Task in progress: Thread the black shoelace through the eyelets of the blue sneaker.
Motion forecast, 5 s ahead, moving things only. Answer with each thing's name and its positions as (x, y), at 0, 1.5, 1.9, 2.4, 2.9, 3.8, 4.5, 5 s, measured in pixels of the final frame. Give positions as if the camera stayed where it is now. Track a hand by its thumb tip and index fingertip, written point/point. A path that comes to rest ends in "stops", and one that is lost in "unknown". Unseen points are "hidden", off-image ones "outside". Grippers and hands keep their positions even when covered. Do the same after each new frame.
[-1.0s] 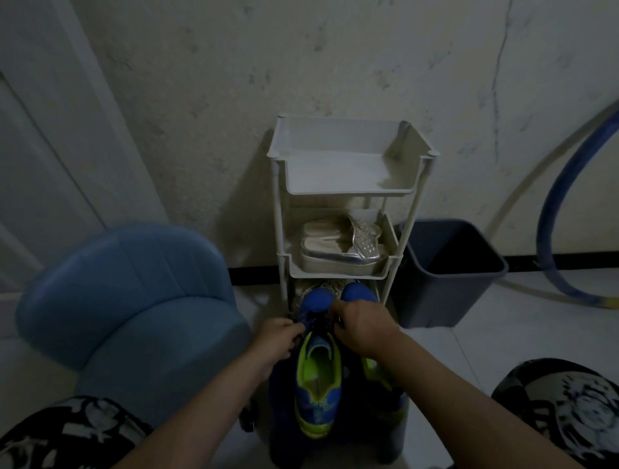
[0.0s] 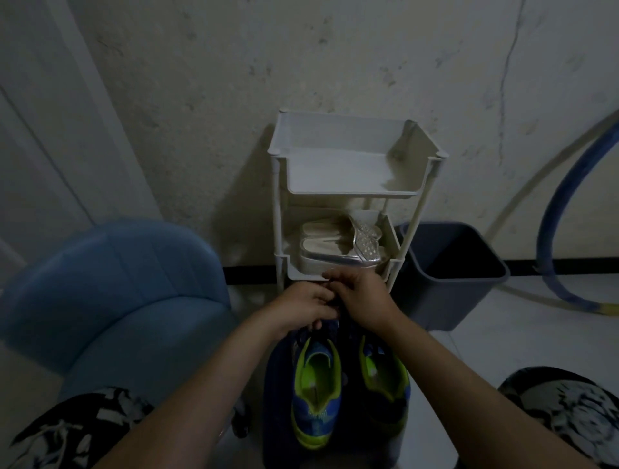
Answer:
black shoelace: (325, 327) (318, 331) (314, 329) (317, 324) (326, 325) (313, 331) (319, 327) (318, 328)
left hand: (333, 314)/(338, 307) (299, 353)/(302, 339) (284, 322)/(272, 333) (313, 299)/(312, 310) (326, 324)/(315, 339) (313, 324)/(309, 333) (301, 306)/(311, 318) (304, 312)/(310, 323)
right hand: (335, 282)/(325, 273) (341, 341)/(335, 335) (345, 324)/(334, 327) (322, 303)/(324, 312) (347, 314)/(329, 311) (323, 329)/(320, 316) (340, 331)/(340, 330) (335, 333)/(335, 325)

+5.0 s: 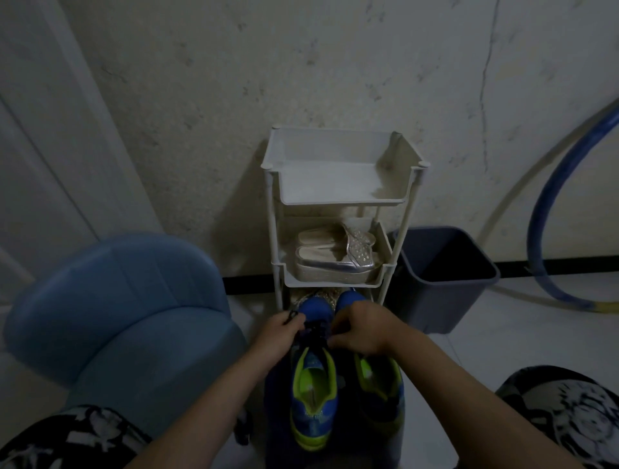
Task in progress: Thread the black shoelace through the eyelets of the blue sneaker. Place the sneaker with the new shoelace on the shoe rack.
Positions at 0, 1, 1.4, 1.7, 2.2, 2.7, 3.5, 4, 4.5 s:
blue sneaker with lime trim: (313, 373) (313, 374) (312, 332) (313, 218) (322, 98) (317, 129) (314, 131) (317, 132) (317, 135)
blue sneaker with lime trim: (375, 370) (358, 374) (373, 324) (385, 212) (373, 97) (360, 130) (363, 129) (364, 132) (367, 135)
black shoelace: (314, 332) (313, 335) (310, 279) (306, 168) (318, 74) (313, 106) stops
left hand: (301, 317)/(306, 327) (304, 363)/(308, 355) (296, 311)/(312, 289) (286, 208)/(308, 181) (306, 101)/(317, 76) (303, 128)/(310, 109) (328, 184)/(324, 161) (346, 188)/(331, 135) (317, 170)/(285, 146)
right hand: (330, 336)/(330, 329) (366, 373)/(366, 354) (397, 329)/(380, 280) (423, 222)/(403, 161) (400, 115)/(392, 65) (384, 142)/(377, 101) (357, 178)/(357, 161) (351, 188)/(358, 153) (383, 164)/(412, 141)

